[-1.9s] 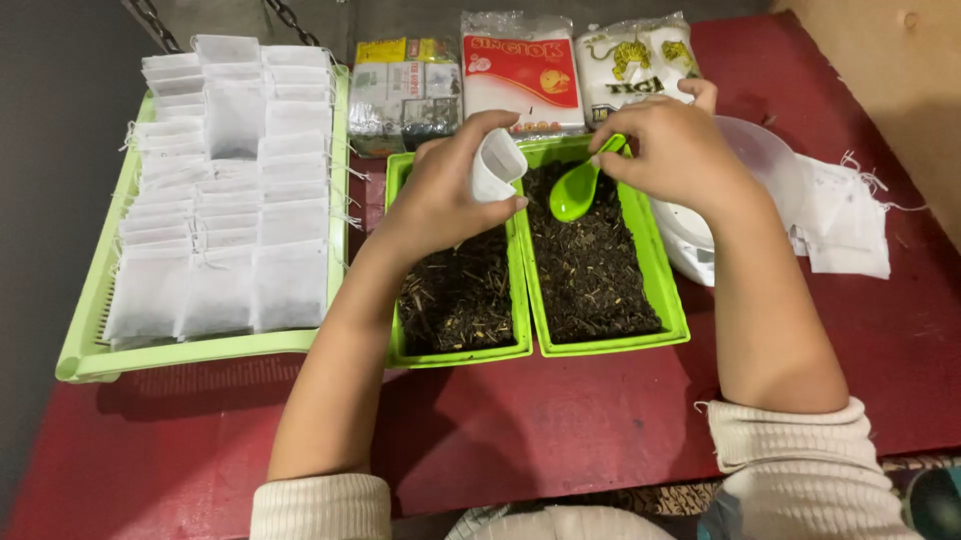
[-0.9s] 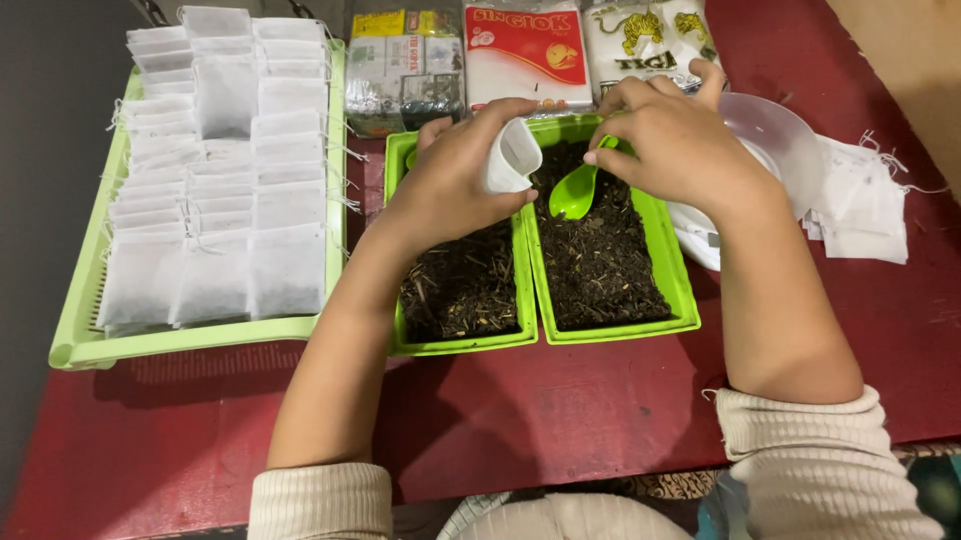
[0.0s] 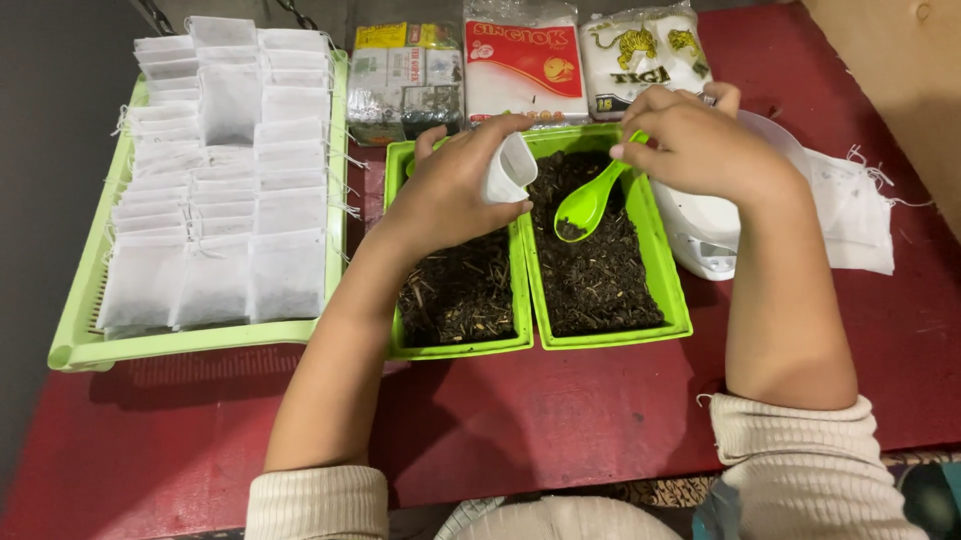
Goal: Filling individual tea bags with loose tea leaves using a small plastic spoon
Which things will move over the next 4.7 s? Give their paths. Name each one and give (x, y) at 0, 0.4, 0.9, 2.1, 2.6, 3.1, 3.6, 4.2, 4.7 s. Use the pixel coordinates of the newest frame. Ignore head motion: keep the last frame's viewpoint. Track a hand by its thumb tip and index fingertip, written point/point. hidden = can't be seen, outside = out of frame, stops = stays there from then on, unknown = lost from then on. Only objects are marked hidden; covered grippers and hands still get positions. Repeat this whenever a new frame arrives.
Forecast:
green plastic spoon: (593, 195) (606, 155) (549, 137) (627, 201) (636, 231) (638, 232) (619, 222) (581, 135) (535, 123)
white drawstring tea bag: (509, 170) (503, 172) (494, 180) (488, 171) (492, 174) (495, 177) (496, 177) (495, 191) (490, 182)
right hand: (618, 150)/(627, 160) (652, 103)/(645, 108) (576, 134)/(584, 125) (645, 184)/(643, 173) (655, 221)/(650, 213) (656, 194)/(651, 206) (642, 179)/(637, 181) (632, 101)/(635, 99) (579, 133)/(604, 116)

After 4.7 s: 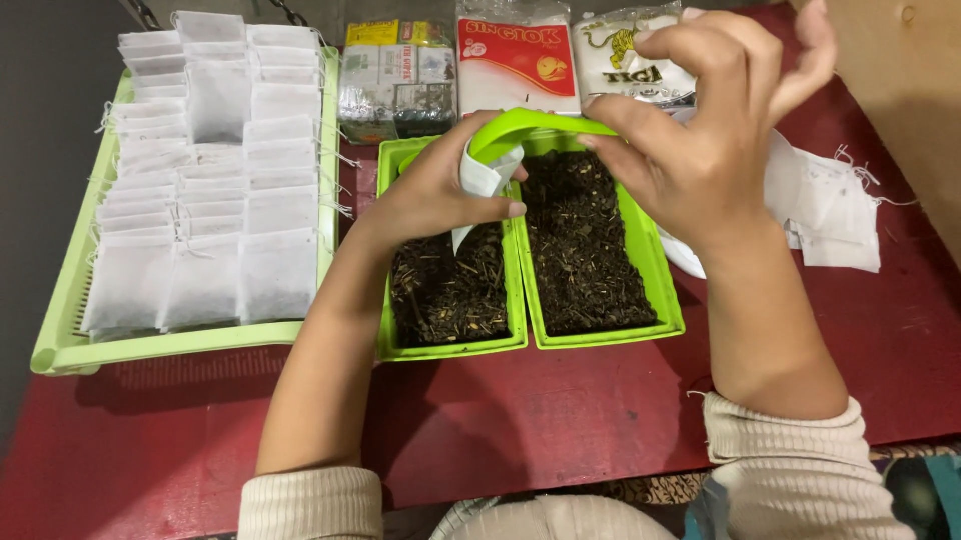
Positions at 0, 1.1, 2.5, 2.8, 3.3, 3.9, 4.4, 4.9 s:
green plastic spoon: (529, 125) (625, 250) (596, 142) (560, 124) (608, 82) (555, 230) stops
white drawstring tea bag: (483, 183) (469, 174) (478, 185) (483, 195) (453, 190) (479, 207) (517, 216) (525, 211)
left hand: (519, 213)/(519, 120) (503, 186)/(508, 110) (510, 209)/(521, 129) (512, 222)/(517, 134) (457, 196)/(489, 129) (491, 211)/(532, 152) (522, 214)/(533, 179) (493, 201)/(524, 199)
right hand: (573, 134)/(598, 118) (636, 222)/(634, 220) (640, 90)/(637, 80) (616, 83)/(618, 77) (688, 47)/(691, 61) (542, 182)/(535, 101) (544, 192)/(558, 192) (549, 220)/(562, 209)

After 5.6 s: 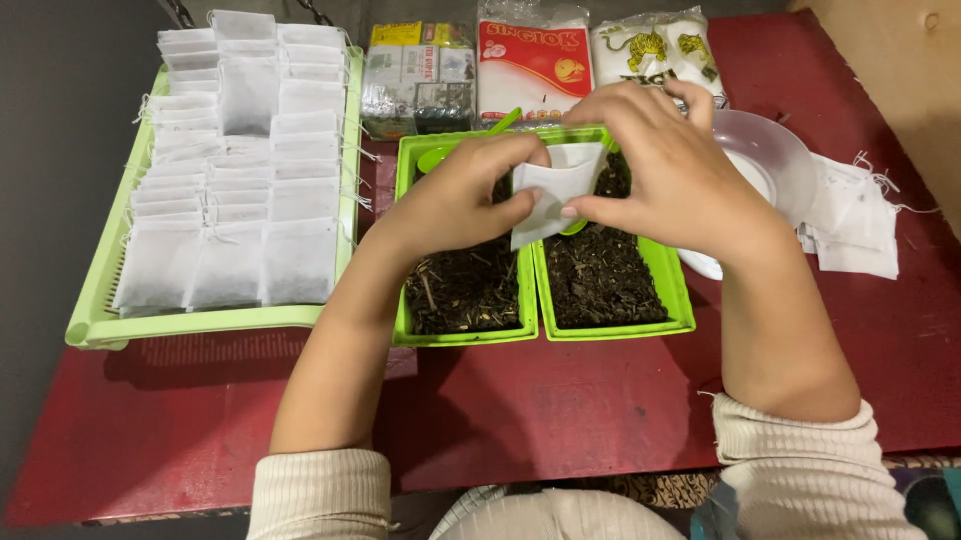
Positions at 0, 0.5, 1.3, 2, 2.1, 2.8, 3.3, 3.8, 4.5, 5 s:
white drawstring tea bag: (553, 192) (552, 147) (555, 127) (545, 153) (546, 155) (570, 151) (571, 153) (573, 162) (552, 153) (546, 165)
left hand: (536, 192)/(540, 183) (541, 184)/(549, 103) (545, 199)/(538, 111) (539, 181)/(538, 133) (541, 185)/(538, 134) (540, 184)/(535, 147) (538, 188)/(533, 155) (541, 201)/(554, 155) (540, 165)/(542, 146) (541, 170)/(546, 151)
right hand: (566, 213)/(573, 127) (558, 197)/(561, 148) (563, 173)/(555, 152) (562, 177)/(568, 143) (569, 166)/(569, 151) (615, 125)/(619, 124) (612, 135)/(624, 135) (617, 140)/(636, 128) (555, 186)/(538, 143) (551, 169)/(550, 142)

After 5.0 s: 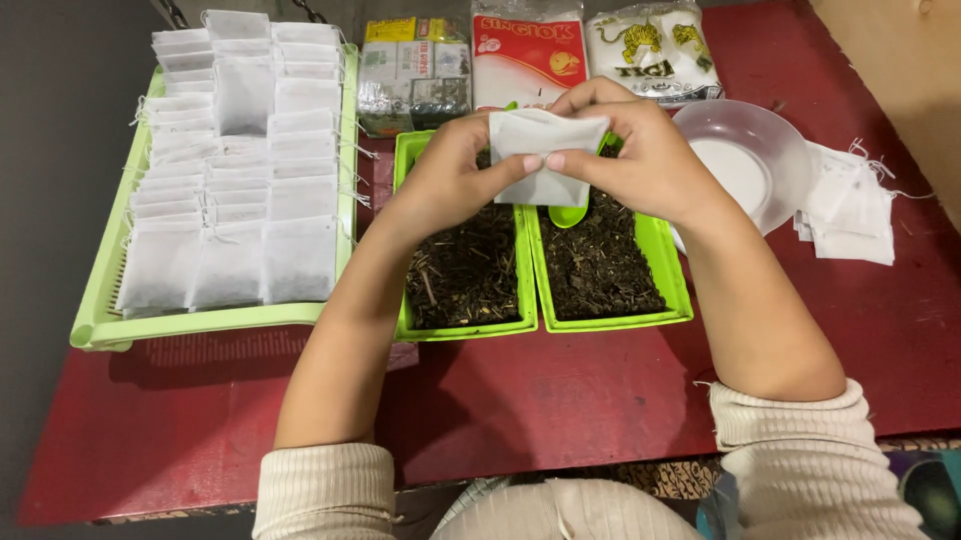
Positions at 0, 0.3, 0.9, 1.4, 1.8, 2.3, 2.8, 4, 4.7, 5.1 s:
white drawstring tea bag: (544, 156) (547, 156) (546, 154) (639, 136) (727, 142) (730, 160) (724, 178) (727, 177) (730, 162) (602, 164)
left hand: (539, 161)/(543, 142) (545, 167)/(547, 150) (541, 162)/(543, 140) (544, 163)/(541, 153) (541, 177)/(547, 161) (538, 188)/(543, 170) (536, 192)/(543, 172) (549, 211)/(562, 185) (554, 219)/(569, 192) (569, 222)/(559, 133)
right hand: (549, 159)/(547, 133) (551, 158)/(556, 137) (566, 138)/(565, 124) (665, 130)/(669, 119) (759, 140)/(765, 130) (756, 152)/(763, 161) (803, 117)/(806, 106) (753, 152)/(751, 144) (753, 138)/(756, 140) (634, 152)/(644, 145)

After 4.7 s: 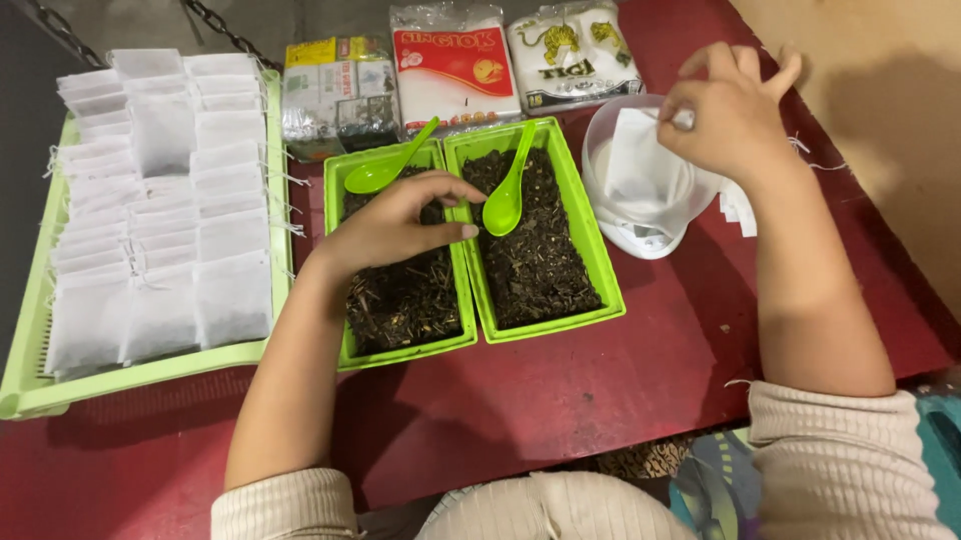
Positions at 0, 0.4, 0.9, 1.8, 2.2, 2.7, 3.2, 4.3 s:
white drawstring tea bag: (643, 156) (502, 178) (312, 199) (136, 166) (153, 155) (163, 160) stops
left hand: (473, 233)/(486, 204) (487, 234)/(469, 147) (318, 241)/(318, 224) (120, 200)/(115, 216) (128, 192)/(137, 179) (161, 180)/(145, 150) (170, 183)/(142, 145) (446, 241)/(442, 176)
right hand: (664, 129)/(668, 131) (535, 162)/(543, 154) (329, 182)/(336, 167) (143, 123)/(175, 130) (160, 122)/(184, 119) (191, 172)/(199, 162) (197, 169)/(202, 152) (761, 140)/(739, 153)

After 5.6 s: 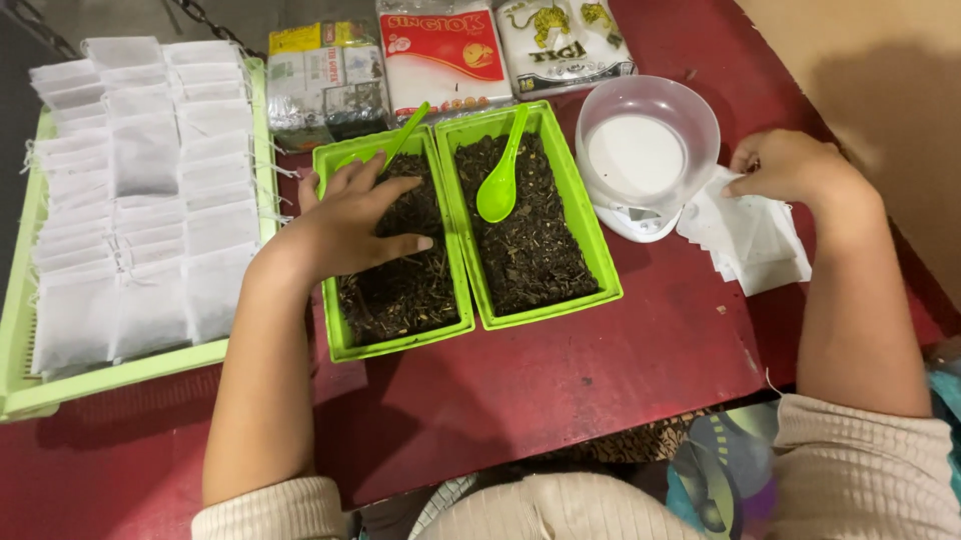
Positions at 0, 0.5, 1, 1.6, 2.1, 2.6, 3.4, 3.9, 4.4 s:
white drawstring tea bag: (736, 218) (734, 185) (459, 242) (437, 213) (437, 219) (405, 222) (419, 219) (435, 217) (435, 218)
left hand: (425, 246)/(420, 184) (428, 245)/(430, 181) (439, 219)/(447, 214) (414, 193)/(408, 177) (400, 186)/(396, 181) (391, 174)/(381, 172) (411, 215)/(410, 199) (414, 221)/(409, 209) (414, 217)/(416, 204)
right hand: (731, 194)/(735, 180) (774, 156)/(777, 150) (455, 222)/(456, 209) (438, 180)/(447, 177) (442, 182)/(447, 169) (431, 199)/(455, 179) (448, 211)/(448, 202) (439, 214)/(443, 203) (431, 213)/(431, 200)

